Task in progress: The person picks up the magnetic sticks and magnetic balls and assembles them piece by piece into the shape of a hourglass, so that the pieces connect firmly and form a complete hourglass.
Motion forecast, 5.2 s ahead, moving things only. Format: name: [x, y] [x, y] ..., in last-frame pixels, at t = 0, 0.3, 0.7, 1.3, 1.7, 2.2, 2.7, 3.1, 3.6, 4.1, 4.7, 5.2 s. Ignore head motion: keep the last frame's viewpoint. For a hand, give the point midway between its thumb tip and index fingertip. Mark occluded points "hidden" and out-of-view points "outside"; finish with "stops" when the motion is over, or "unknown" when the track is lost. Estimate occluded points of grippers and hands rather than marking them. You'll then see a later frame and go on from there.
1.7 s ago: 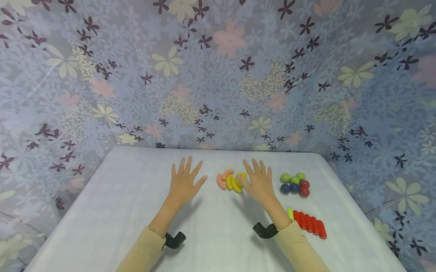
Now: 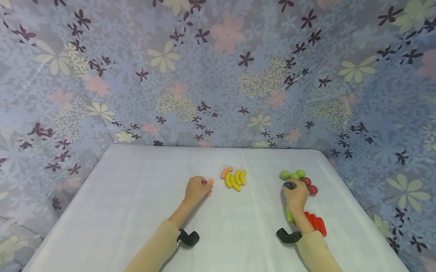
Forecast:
pink curved magnetic stick: [209, 187] [202, 197] [199, 203] [202, 209] [203, 212] [203, 219] [202, 220] [203, 222] [203, 222] [203, 222] [207, 226] [208, 227]
dark blue magnetic ball: [289, 185] [285, 185] [264, 184] [226, 194] [216, 200] [211, 203] [210, 203] [210, 205] [208, 204] [207, 204] [207, 207] [206, 208]
yellow curved magnetic stick: [234, 184] [234, 184] [234, 184] [234, 184] [234, 184] [234, 184] [234, 183] [234, 183] [233, 190] [224, 199] [221, 202] [220, 202]
left hand: [216, 184] [210, 193] [208, 198] [212, 203] [213, 205] [215, 203] [215, 202] [217, 203] [215, 202] [215, 201] [216, 205] [216, 206]
right hand: [290, 182] [287, 182] [268, 182] [230, 192] [221, 199] [220, 197] [238, 185] [242, 183] [245, 190] [236, 197] [233, 198] [258, 181]

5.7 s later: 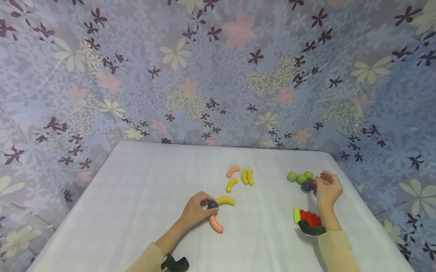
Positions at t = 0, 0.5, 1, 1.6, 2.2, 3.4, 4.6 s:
pink curved magnetic stick: [215, 224] [214, 224] [209, 223] [203, 225] [206, 223] [209, 224] [218, 227]
dark blue magnetic ball: [213, 206] [211, 206] [208, 202] [204, 202] [200, 201] [201, 204] [206, 215]
yellow curved magnetic stick: [225, 200] [224, 200] [223, 200] [217, 200] [213, 196] [213, 196] [210, 200]
red magnetic ball: [317, 193] [318, 192] [315, 192] [302, 181] [251, 189] [225, 198] [221, 195]
left hand: [222, 205] [221, 204] [220, 201] [217, 200] stops
right hand: [323, 172] [327, 181] [323, 185] [308, 174] [258, 182] [252, 176] [265, 183]

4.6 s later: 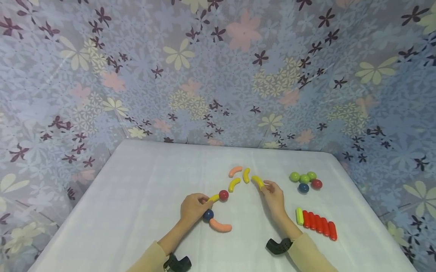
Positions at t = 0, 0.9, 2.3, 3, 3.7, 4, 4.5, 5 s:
pink curved magnetic stick: [220, 227] [223, 226] [226, 229] [227, 228] [228, 228] [230, 229] [230, 228] [237, 222]
dark blue magnetic ball: [208, 215] [209, 217] [209, 227] [212, 226] [212, 227] [213, 229] [214, 231] [226, 233]
yellow curved magnetic stick: [212, 200] [211, 200] [203, 217] [203, 217] [203, 217] [203, 220] [205, 221] [212, 226]
red magnetic ball: [223, 195] [222, 195] [208, 199] [208, 198] [208, 199] [206, 201] [207, 202] [209, 206]
yellow curved magnetic stick: [259, 181] [236, 195] [222, 196] [221, 195] [221, 194] [217, 195] [218, 195] [220, 199]
dark blue magnetic ball: [304, 188] [304, 188] [304, 186] [260, 188] [234, 198] [230, 195] [231, 196] [233, 201]
right hand: [267, 184] [247, 196] [305, 183] [263, 185] [239, 195] [244, 202] [235, 214] [241, 209]

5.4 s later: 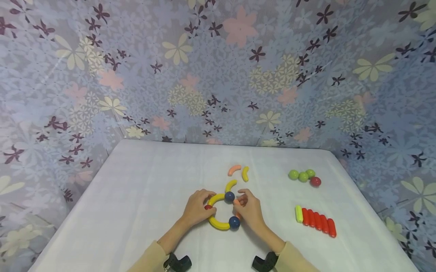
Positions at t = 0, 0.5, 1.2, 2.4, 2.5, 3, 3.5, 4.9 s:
pink curved magnetic stick: [237, 208] [237, 206] [237, 206] [236, 200] stops
dark blue magnetic ball: [234, 223] [238, 220] [238, 221] [240, 214] stops
yellow curved magnetic stick: [218, 224] [224, 227] [224, 228] [227, 223] [229, 224] [227, 226] [225, 223] [225, 223]
red magnetic ball: [208, 209] [210, 218] [210, 219] [212, 215] [213, 217] [212, 219] [210, 215] [210, 215]
dark blue magnetic ball: [230, 197] [224, 197] [224, 197] [224, 193] stops
lime green straight magnetic stick: [299, 214] [299, 214] [299, 214] [299, 214] [299, 214] [299, 214] hidden [288, 193]
right hand: [241, 197] [236, 192] [227, 184] [235, 183] [234, 184] [241, 178] [283, 186] [290, 187]

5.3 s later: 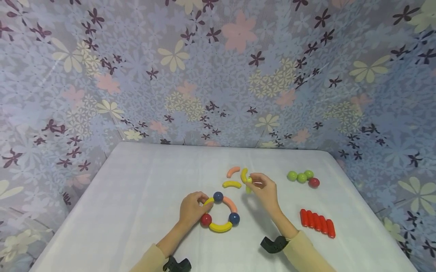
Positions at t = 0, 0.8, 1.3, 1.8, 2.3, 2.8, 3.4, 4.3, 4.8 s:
lime green straight magnetic stick: [249, 184] [219, 189] stops
red straight magnetic stick: [304, 218] [304, 218] [304, 218] [304, 216] [305, 215] [300, 215] [281, 203] [237, 210] [236, 208]
right hand: [254, 179] [224, 184] [240, 187] [284, 197] [305, 208] [302, 211] [285, 198] [239, 209] [238, 211]

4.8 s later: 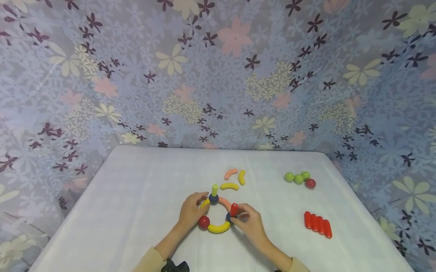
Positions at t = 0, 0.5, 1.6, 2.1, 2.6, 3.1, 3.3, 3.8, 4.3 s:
dark blue magnetic ball: [230, 218] [234, 208] [236, 201] stops
yellow curved magnetic stick: [219, 229] [229, 224] [239, 216] stops
red magnetic ball: [204, 222] [214, 225] [227, 225] stops
yellow curved magnetic stick: [204, 205] [205, 212] [213, 218] stops
red straight magnetic stick: [234, 210] [237, 200] [238, 192] stops
red straight magnetic stick: [308, 221] [308, 221] [308, 221] [307, 220] [306, 217] [298, 210] [280, 208] [231, 214] [229, 218]
right hand: [236, 213] [239, 203] [261, 195] [314, 209] [310, 215] [301, 209] [283, 207] [236, 212] [232, 217]

